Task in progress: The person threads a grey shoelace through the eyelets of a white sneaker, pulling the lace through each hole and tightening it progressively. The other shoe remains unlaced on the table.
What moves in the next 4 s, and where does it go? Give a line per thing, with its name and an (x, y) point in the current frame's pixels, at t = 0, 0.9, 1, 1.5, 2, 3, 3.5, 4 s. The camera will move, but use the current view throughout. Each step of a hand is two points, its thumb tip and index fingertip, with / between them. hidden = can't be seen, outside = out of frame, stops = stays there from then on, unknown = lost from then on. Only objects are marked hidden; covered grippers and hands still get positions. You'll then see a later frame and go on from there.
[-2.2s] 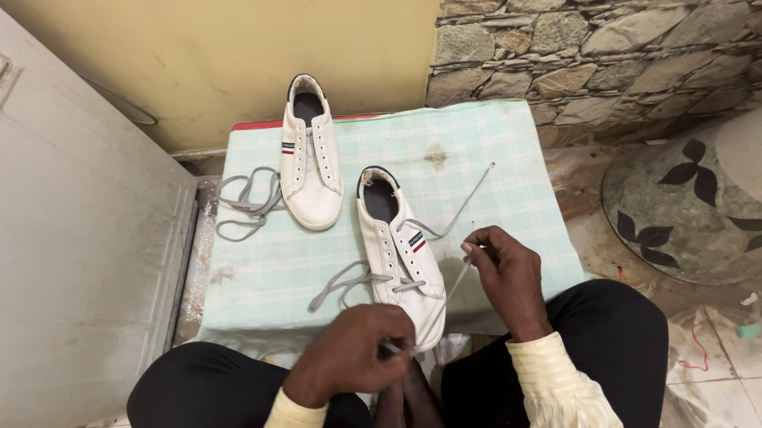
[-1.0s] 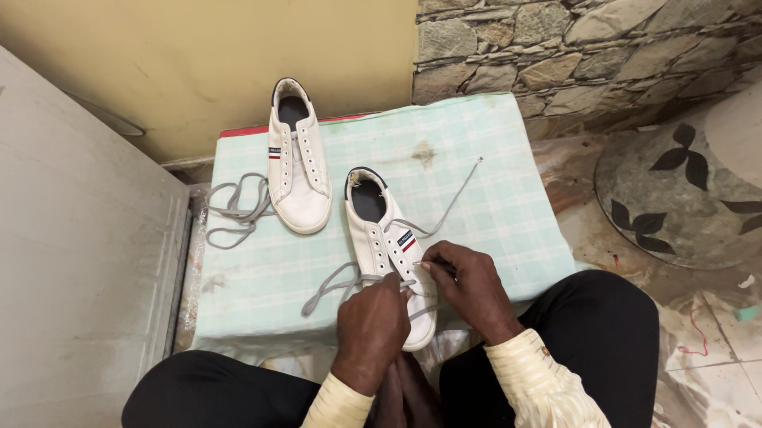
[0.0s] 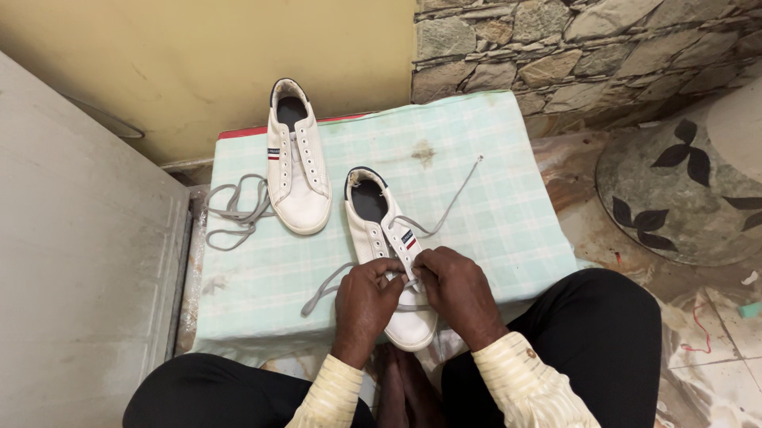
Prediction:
grey shoelace: (407, 283) (405, 283) (405, 283) (389, 279) (381, 275) (383, 273) (382, 274) (399, 282)
left hand: (404, 278)/(401, 269) (398, 278)/(397, 269) (397, 279)/(395, 269) (334, 260)/(339, 257) (218, 246)/(214, 233) (227, 229)/(226, 230) (360, 268)/(361, 256) (397, 274)/(402, 268)
right hand: (421, 273)/(420, 265) (414, 273)/(394, 253) (412, 271)/(395, 249) (419, 271)/(397, 250) (420, 271)/(399, 250) (426, 271)/(401, 249) stops

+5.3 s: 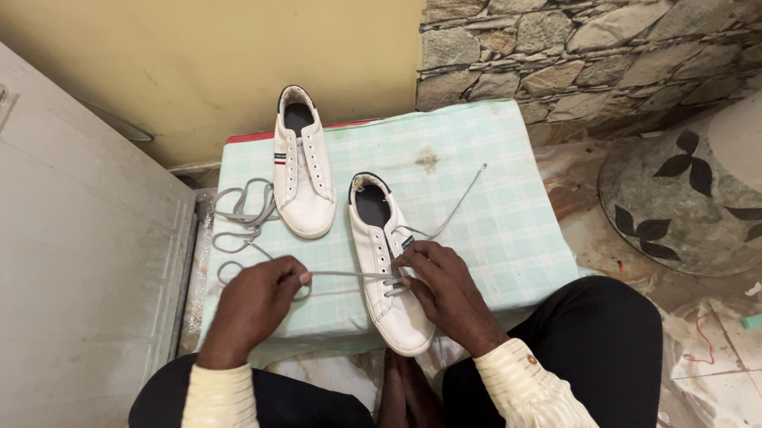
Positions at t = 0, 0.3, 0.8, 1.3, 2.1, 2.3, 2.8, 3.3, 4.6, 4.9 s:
grey shoelace: (388, 281) (372, 280) (393, 275) (391, 279) (374, 298) (374, 298) (374, 299) (374, 299) (397, 270) (398, 265)
left hand: (307, 276)/(302, 280) (342, 292)/(337, 296) (316, 280)/(319, 281) (341, 289)/(339, 286) (363, 299)/(364, 292) (361, 299)/(364, 295) (364, 301)/(366, 296) (366, 302)/(368, 297) (322, 289)/(323, 286) (301, 286)/(303, 282)
right hand: (406, 285)/(398, 262) (379, 296)/(373, 274) (411, 272)/(410, 266) (425, 271)/(418, 267) (378, 305)/(381, 299) (378, 306)/(381, 301) (377, 304)/(382, 301) (378, 306)/(383, 301) (456, 242)/(459, 241) (497, 227)/(501, 224)

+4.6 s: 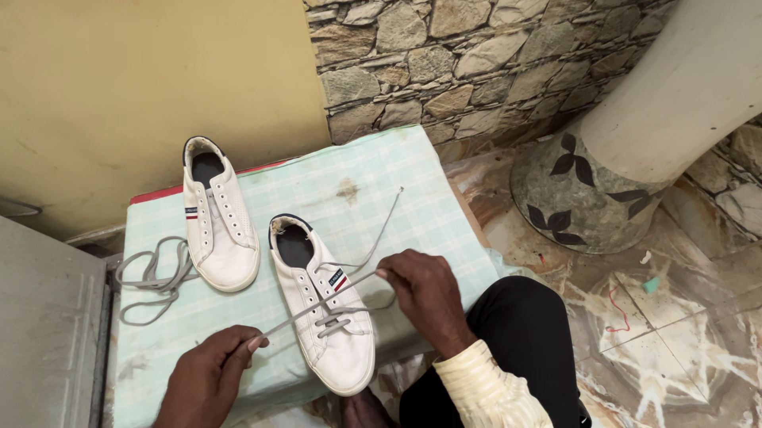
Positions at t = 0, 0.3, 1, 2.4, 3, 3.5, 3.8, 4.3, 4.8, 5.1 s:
grey shoelace: (329, 308) (330, 303) (326, 303) (310, 319) (312, 319) (318, 319) (318, 319) (319, 326) (341, 313) (342, 313)
left hand: (255, 343)/(256, 339) (231, 344)/(234, 339) (194, 341)/(193, 346) (314, 339)/(312, 328) (308, 344)/(306, 335) (305, 342)/(305, 332) (305, 342)/(306, 332) (310, 343)/(310, 336) (298, 326)/(301, 315) (296, 309)/(306, 289)
right hand: (379, 271)/(382, 269) (416, 249)/(420, 247) (433, 246)/(437, 248) (315, 344)/(311, 327) (325, 347)/(327, 334) (320, 347)/(324, 335) (322, 348)/(324, 335) (326, 347)/(328, 334) (395, 265)/(396, 258) (378, 282)/(375, 273)

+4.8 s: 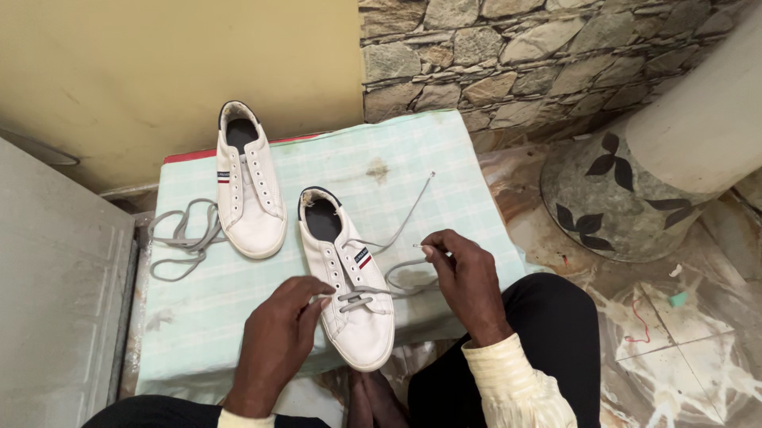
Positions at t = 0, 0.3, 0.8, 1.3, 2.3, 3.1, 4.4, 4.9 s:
white sneaker: (345, 279) (345, 279) (341, 282) (344, 293) (336, 298) stops
grey shoelace: (366, 292) (367, 292) (351, 298) (351, 306) (344, 309) (340, 310) (332, 307) (328, 304)
left hand: (323, 301)/(327, 290) (321, 284)/(332, 265) (321, 289)/(334, 255) (330, 289)/(342, 272) (328, 300)/(332, 288) (310, 301)/(303, 300) (222, 277)/(210, 268) (259, 285)/(248, 292)
right hand: (425, 249)/(426, 243) (405, 265)/(403, 255) (359, 292)/(364, 282) (360, 292)/(364, 282) (348, 300)/(347, 291) (345, 304)/(342, 294) (343, 311)/(344, 296) (339, 322)/(344, 299)

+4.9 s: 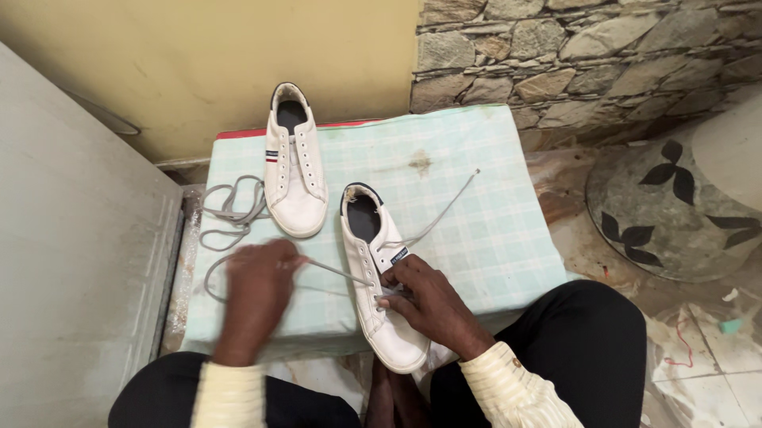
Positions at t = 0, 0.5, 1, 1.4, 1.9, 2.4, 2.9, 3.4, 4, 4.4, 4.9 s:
grey shoelace: (370, 285) (371, 286) (372, 286) (370, 286) (337, 303) (391, 284) (389, 280) (389, 280) (387, 288) (392, 288) (393, 286)
left hand: (308, 260)/(296, 266) (310, 267)/(304, 250) (313, 271)/(305, 270) (293, 278)/(282, 280) (410, 323)/(405, 322) (374, 278)/(385, 265) (374, 281)/(379, 275) (383, 287)/(383, 282) (369, 286)/(367, 279) (382, 287)/(381, 282) (387, 291)/(385, 281)
right hand: (380, 305)/(386, 283) (380, 309)/(384, 276) (382, 310)/(382, 277) (380, 313)/(380, 273) (393, 303)/(391, 285) (592, 263)/(571, 279) (684, 158)/(655, 181) (395, 286)/(391, 271) (404, 289)/(404, 283) stops

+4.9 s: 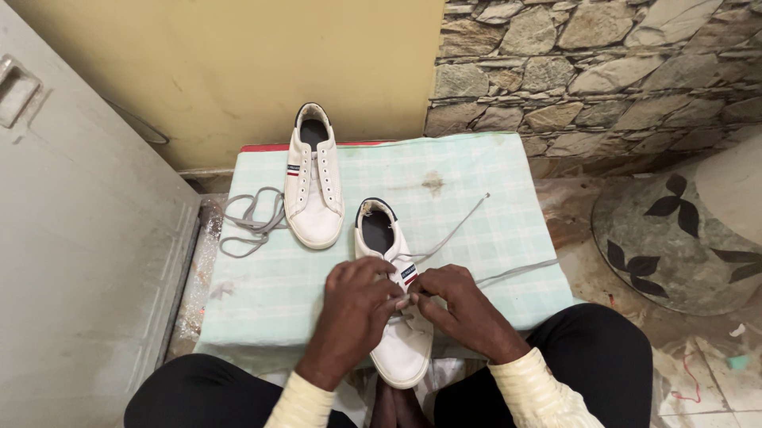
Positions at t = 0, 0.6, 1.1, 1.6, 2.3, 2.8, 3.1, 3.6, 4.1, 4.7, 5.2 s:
grey shoelace: (406, 300) (406, 300) (395, 291) (391, 288) (396, 305) (375, 295) (376, 297) (400, 313) stops
left hand: (401, 303)/(398, 294) (396, 302)/(397, 293) (334, 285)/(332, 267) (317, 287)/(315, 284) (383, 304)/(382, 303) (419, 328)/(418, 322) (421, 333)/(421, 332) (389, 293)/(386, 267) (383, 274)/(379, 259) (397, 306)/(400, 289) (395, 293)/(399, 295)
right hand: (416, 304)/(417, 298) (418, 304)/(414, 294) (425, 296)/(424, 292) (429, 291)/(427, 286) (417, 300)/(411, 287) (411, 294)/(411, 285) (422, 288)/(420, 268) (418, 296)/(421, 289) (421, 302)/(420, 291) (416, 301)/(416, 286) (416, 301)/(398, 278)

